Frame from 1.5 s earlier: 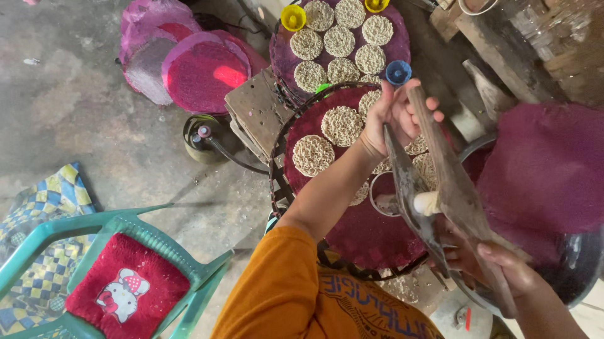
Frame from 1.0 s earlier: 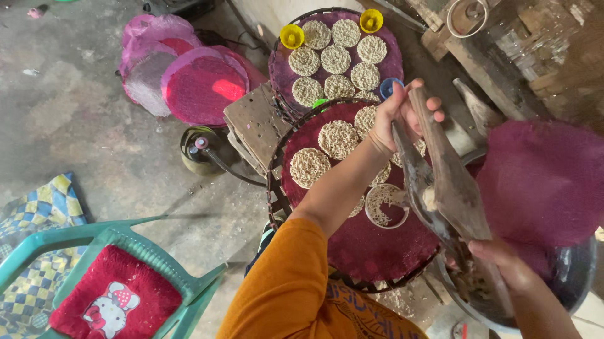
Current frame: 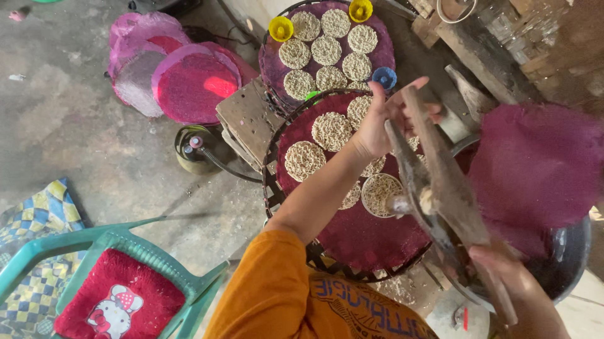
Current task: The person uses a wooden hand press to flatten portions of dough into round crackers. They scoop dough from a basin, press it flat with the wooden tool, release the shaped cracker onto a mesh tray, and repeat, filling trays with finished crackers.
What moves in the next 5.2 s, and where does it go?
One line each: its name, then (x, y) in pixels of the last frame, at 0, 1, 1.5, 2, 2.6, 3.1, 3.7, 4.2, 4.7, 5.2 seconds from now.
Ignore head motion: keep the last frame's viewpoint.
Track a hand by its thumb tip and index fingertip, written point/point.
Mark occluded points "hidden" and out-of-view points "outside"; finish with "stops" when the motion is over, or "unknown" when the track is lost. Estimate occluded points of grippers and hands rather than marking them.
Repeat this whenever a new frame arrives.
wooden press handle with white plunger: (453, 198) (320, 196) (269, 182) (289, 185) (498, 211) (510, 241) (475, 222) (482, 216) (465, 224) (475, 230)
dark wooden press handle with metal barrel: (420, 200) (355, 226) (304, 214) (323, 220) (454, 205) (465, 236) (444, 227) (451, 218) (440, 224) (453, 230)
white ring mold: (382, 195) (410, 202) (413, 209) (408, 216) (422, 220) stops
left hand: (370, 79)/(422, 78) (372, 216)/(366, 167) (323, 212)/(322, 161) (337, 224)/(338, 169) (445, 212)/(459, 171) (454, 76)/(527, 91) (421, 93)/(461, 100) (432, 81)/(466, 96) (424, 95)/(452, 116) (438, 108)/(462, 127)
right hand: (463, 246)/(445, 243) (428, 201)/(435, 205) (437, 214)/(445, 211) (432, 221)/(438, 225) (520, 257)/(457, 235) (542, 288)/(478, 269) (497, 253)/(463, 264) (503, 246)/(483, 271) (486, 256)/(467, 284) (503, 265)/(483, 288)

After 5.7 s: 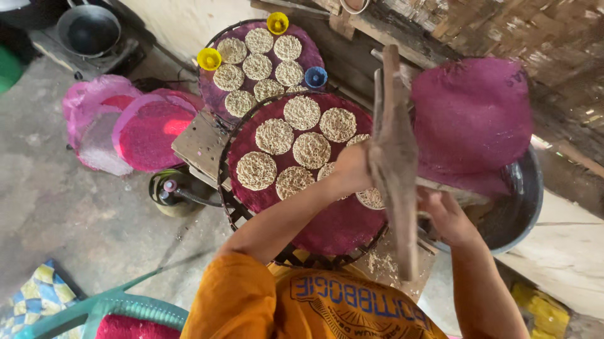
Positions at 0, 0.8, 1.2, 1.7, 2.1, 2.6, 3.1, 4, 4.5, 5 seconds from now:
wooden press handle with white plunger: (400, 160) (152, 226) (153, 224) (185, 220) (464, 122) (558, 268) (418, 204) (397, 237) (406, 229) (395, 234)
dark wooden press handle with metal barrel: (377, 160) (195, 233) (195, 232) (222, 233) (411, 175) (362, 177) (275, 177) (320, 246) (326, 239) (321, 248)
white ring mold: (374, 190) (362, 210) (353, 218) (347, 218) stops
left hand: (383, 176)/(377, 160) (218, 214)/(203, 210) (220, 210)/(204, 213) (243, 212)/(228, 208) (398, 168)/(396, 162) (369, 199)/(377, 172) (337, 175)/(334, 142) (351, 258)/(349, 230) (356, 253)/(357, 227) (349, 232)/(345, 219)
right hand: (428, 184)/(408, 184) (382, 203)/(389, 202) (375, 213)/(380, 213) (370, 209)/(379, 212) (423, 161)/(450, 142) (594, 244)/outside (396, 233)/(400, 216) (445, 217)/(442, 214) (410, 215)/(406, 209) (405, 234)/(404, 225)

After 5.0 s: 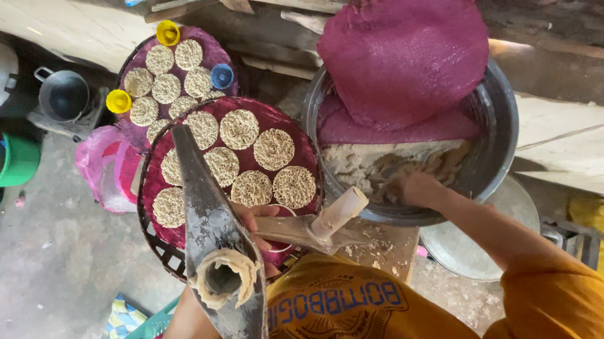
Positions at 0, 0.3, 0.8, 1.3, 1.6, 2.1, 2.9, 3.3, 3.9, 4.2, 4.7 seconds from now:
wooden press handle with white plunger: (321, 231) (326, 229) (339, 219) (360, 221) (369, 206) (373, 202) (363, 204) (357, 194) (322, 224) (326, 224) (358, 217)
dark wooden press handle with metal barrel: (225, 278) (228, 274) (301, 212) (391, 163) (381, 141) (381, 135) (385, 135) (329, 156) (255, 188) (268, 181) (378, 156)
wooden-handled spatula: hidden hidden (476, 175) (482, 131) (490, 123) (505, 91) (496, 127) (477, 136) (400, 128) (396, 149) (513, 124)
portion of pale dough: hidden hidden (425, 168) (411, 158) (398, 137) (392, 129) (391, 129) (332, 150) (254, 182) (268, 176) (391, 150)
left hand: (258, 248)/(256, 232) (248, 227)/(253, 228) (318, 221)/(311, 193) (379, 179)/(377, 150) (377, 152)/(371, 126) (380, 146)/(377, 126) (378, 149)/(373, 124) (338, 166)/(330, 140) (271, 195)/(274, 173) (284, 189)/(282, 164) (379, 165)/(377, 142)
right hand: (395, 196)/(395, 184) (391, 199)/(394, 192) (500, 196)/(484, 182) (494, 152)/(488, 129) (487, 141)/(454, 121) (540, 111)/(550, 77) (487, 140)/(508, 127) (475, 145)/(484, 133) (364, 150)/(363, 148) (387, 159)/(396, 155) (544, 146)/(527, 118)

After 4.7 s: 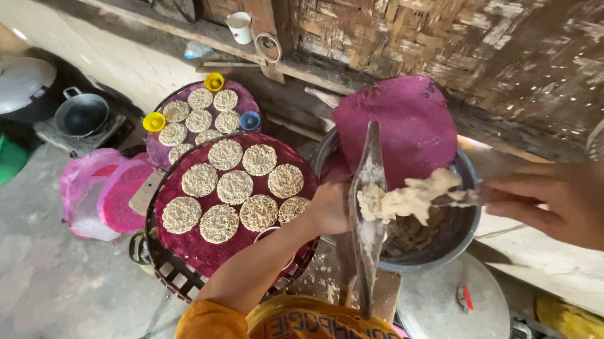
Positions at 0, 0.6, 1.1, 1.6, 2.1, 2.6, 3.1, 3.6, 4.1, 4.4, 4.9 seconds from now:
wooden press handle with white plunger: (345, 259) (359, 248) (358, 252) (381, 242) (364, 245) (367, 244) (357, 237) (341, 251) (332, 219) (332, 219) (347, 205)
dark wooden press handle with metal barrel: (368, 207) (371, 190) (381, 196) (366, 179) (366, 184) (364, 174) (340, 167) (222, 185) (294, 221) (309, 230) (291, 250)
wooden-handled spatula: (472, 197) (474, 184) (474, 186) (421, 192) (434, 220) (429, 220) (435, 214) (429, 251) stops
portion of pale dough: (379, 202) (381, 183) (389, 191) (375, 171) (373, 184) (368, 167) (341, 164) (221, 184) hidden hidden hidden
left hand: (369, 214)/(369, 196) (367, 197)/(362, 180) (373, 204)/(372, 182) (373, 190)/(369, 166) (368, 188)/(361, 175) (371, 180)/(364, 172) (346, 170)/(345, 158) (258, 208)/(277, 166) (298, 239)/(299, 213) (313, 244)/(308, 220) (225, 205)/(266, 115)
right hand: (493, 212)/(481, 192) (439, 193)/(433, 181) (426, 199)/(422, 194) (433, 200)/(430, 202) (428, 223)/(436, 218) (420, 219)/(425, 212) (429, 223)/(432, 217) (357, 253)/(325, 243) (323, 281)/(344, 222) (323, 281)/(340, 233) (375, 289)/(325, 261)

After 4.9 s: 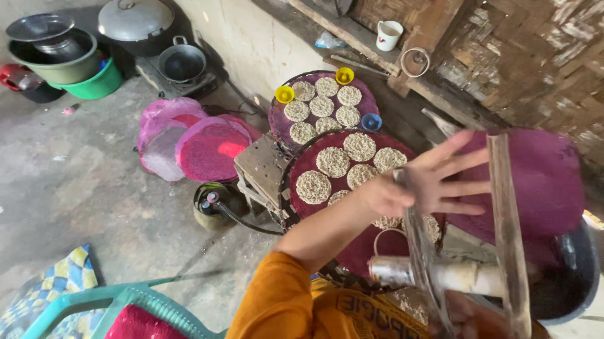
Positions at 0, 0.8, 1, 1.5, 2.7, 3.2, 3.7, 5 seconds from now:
wooden press handle with white plunger: (510, 245) (486, 268) (473, 269) (456, 247) (494, 263) (309, 227) (231, 236) (267, 241)
dark wooden press handle with metal barrel: (422, 264) (428, 263) (424, 266) (421, 243) (455, 258) (340, 281) (273, 246) (309, 278)
white ring mold: (394, 249) (394, 249) (394, 249) (394, 249) (394, 249) (394, 249) (406, 253) (363, 250)
left hand: (412, 205)/(467, 135) (393, 160)/(419, 166) (384, 166)/(407, 172) (377, 148)/(397, 150) (392, 159)/(434, 165) (331, 214)/(329, 200) (289, 228)/(281, 223) (300, 231)/(295, 227)
right hand: (492, 332)/(419, 283) (519, 317)/(460, 299) (509, 320)/(461, 305) (485, 300)/(456, 295) (517, 329)/(485, 292) (427, 261)/(434, 261) (424, 263)/(432, 266) (405, 222)/(407, 219)

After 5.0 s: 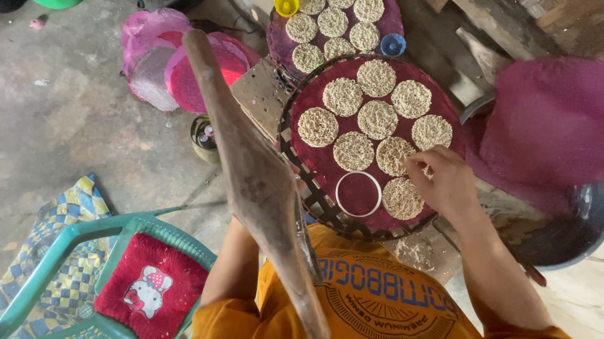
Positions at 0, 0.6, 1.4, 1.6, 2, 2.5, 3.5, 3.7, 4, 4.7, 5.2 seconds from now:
wooden press handle with white plunger: (257, 184) (268, 181) (418, 175) (434, 178) (413, 185) (421, 174) (411, 194) (444, 168) (429, 139) (206, 193) (222, 186)
dark wooden press handle with metal barrel: (300, 221) (308, 217) (381, 189) (397, 186) (383, 189) (393, 181) (385, 196) (416, 175) (399, 150) (252, 215) (266, 208)
left hand: (292, 174)/(287, 169) (297, 171)/(294, 159) (313, 84)/(374, 57) (328, 65)/(384, 54) (316, 83)/(358, 75) (332, 66)/(368, 70) (331, 84)/(365, 95) (339, 85)/(388, 79) (413, 160)/(401, 133) (259, 190)/(262, 175) (264, 184)/(267, 178)
right hand: (407, 167)/(410, 163) (372, 178)/(382, 184) (465, 209)/(416, 212) (462, 197)/(429, 209) (441, 197)/(422, 227) (451, 189)/(443, 222) (440, 227)/(435, 245) (465, 229)/(448, 228) (457, 204)/(421, 207) (380, 176)/(387, 179) (386, 180)/(392, 186)

